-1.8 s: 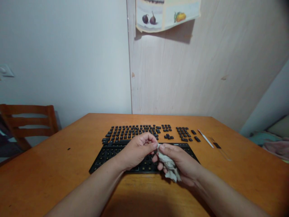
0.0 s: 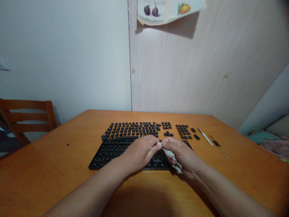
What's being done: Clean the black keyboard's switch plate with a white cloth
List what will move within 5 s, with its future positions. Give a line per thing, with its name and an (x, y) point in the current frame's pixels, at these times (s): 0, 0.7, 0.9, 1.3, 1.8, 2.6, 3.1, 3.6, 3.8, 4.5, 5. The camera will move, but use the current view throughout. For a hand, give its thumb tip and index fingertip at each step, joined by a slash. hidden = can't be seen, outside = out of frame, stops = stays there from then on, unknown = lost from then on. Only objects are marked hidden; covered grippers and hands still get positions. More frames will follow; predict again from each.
white cloth: (171, 156) (173, 149) (177, 146) (174, 141) (157, 147) (128, 144) (126, 146) (129, 150) (130, 152) (134, 149) (131, 143)
left hand: (161, 148)/(159, 151) (146, 127)/(146, 130) (126, 118)/(126, 124) (101, 124)/(103, 131) (110, 129)/(110, 139) (114, 129)/(114, 136) (115, 130)/(115, 136) (116, 131)/(115, 136) stops
right hand: (163, 142)/(164, 148) (167, 139)/(169, 141) (170, 135)/(173, 138) (170, 136)/(172, 139) (150, 147)/(154, 150) (125, 144)/(128, 144) (125, 149)/(126, 149) (127, 154)/(127, 156) (129, 157)/(128, 159) (130, 154)/(132, 156) (129, 146)/(132, 146)

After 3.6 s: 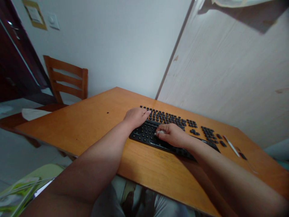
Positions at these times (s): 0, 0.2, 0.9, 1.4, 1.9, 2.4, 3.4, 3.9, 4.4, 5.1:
white cloth: (160, 133) (161, 134) (168, 133) (163, 127) (160, 131) (163, 135) (165, 145) (167, 146) (175, 135) (163, 131)
left hand: (151, 112)/(146, 117) (151, 112)/(146, 117) (151, 112)/(145, 118) (151, 113)/(146, 119) (151, 114)/(144, 119) (151, 116)/(144, 120) stops
right hand: (159, 135)/(158, 137) (160, 138)/(159, 140) (164, 136)/(164, 138) (161, 129)/(162, 130) (162, 134)/(159, 134) (164, 138)/(161, 139) (167, 147)/(165, 149) (168, 149)/(166, 151) (172, 136)/(172, 139) (163, 132)/(161, 132)

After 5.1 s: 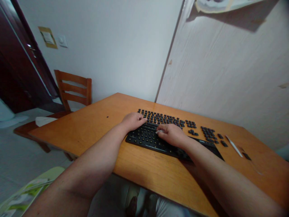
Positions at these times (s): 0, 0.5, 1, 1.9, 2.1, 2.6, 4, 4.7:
white cloth: (160, 132) (162, 138) (165, 143) (171, 147) (172, 136) (163, 134) (169, 149) (169, 131)
right hand: (160, 133)/(158, 133) (163, 140)/(160, 140) (166, 144)/(163, 146) (171, 149)/(171, 153) (170, 137)/(169, 139) (164, 136)/(161, 135) (173, 151)/(169, 153) (168, 132)/(169, 134)

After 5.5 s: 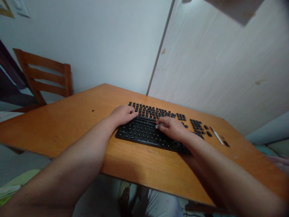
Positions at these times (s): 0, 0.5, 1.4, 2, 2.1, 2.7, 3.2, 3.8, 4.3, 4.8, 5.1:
white cloth: (158, 126) (160, 125) (161, 133) (164, 137) (165, 137) (165, 142) (169, 144) (163, 128) (163, 131) (165, 135) (168, 138)
right hand: (160, 128)/(157, 126) (160, 128)/(160, 125) (163, 135)/(161, 136) (165, 139)/(163, 140) (166, 140)/(163, 141) (167, 144)/(164, 145) (171, 147)/(168, 148) (163, 129)/(162, 129) (165, 133)/(163, 133) (168, 137)/(165, 138) (170, 141)/(167, 142)

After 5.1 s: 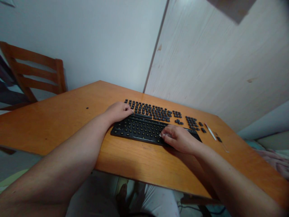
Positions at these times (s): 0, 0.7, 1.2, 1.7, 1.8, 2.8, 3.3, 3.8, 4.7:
white cloth: (163, 135) (165, 139) (165, 125) (164, 128) (165, 128) (161, 128) (161, 124) (164, 123) (172, 122)
left hand: (134, 111)/(127, 115) (134, 111)/(127, 115) (134, 111)/(127, 116) (134, 111)/(127, 116) (134, 111)/(127, 116) (134, 88)/(123, 94) unknown
right hand: (165, 137)/(163, 138) (167, 141)/(165, 143) (164, 126)/(163, 127) (165, 128)/(163, 130) (165, 128)/(164, 130) (160, 128)/(159, 129) (161, 124)/(158, 125) (166, 122)/(160, 122) (169, 121)/(167, 122)

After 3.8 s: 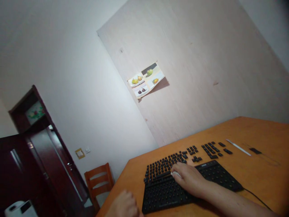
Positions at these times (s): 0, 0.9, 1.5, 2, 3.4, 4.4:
white cloth: (176, 175) (185, 168) (187, 165) (191, 163) (195, 178) (199, 182)
right hand: (176, 174)/(174, 175) (182, 169)/(183, 170) (184, 166)/(186, 167) (188, 164)/(191, 165) (197, 180)/(197, 181) (202, 185)/(202, 187)

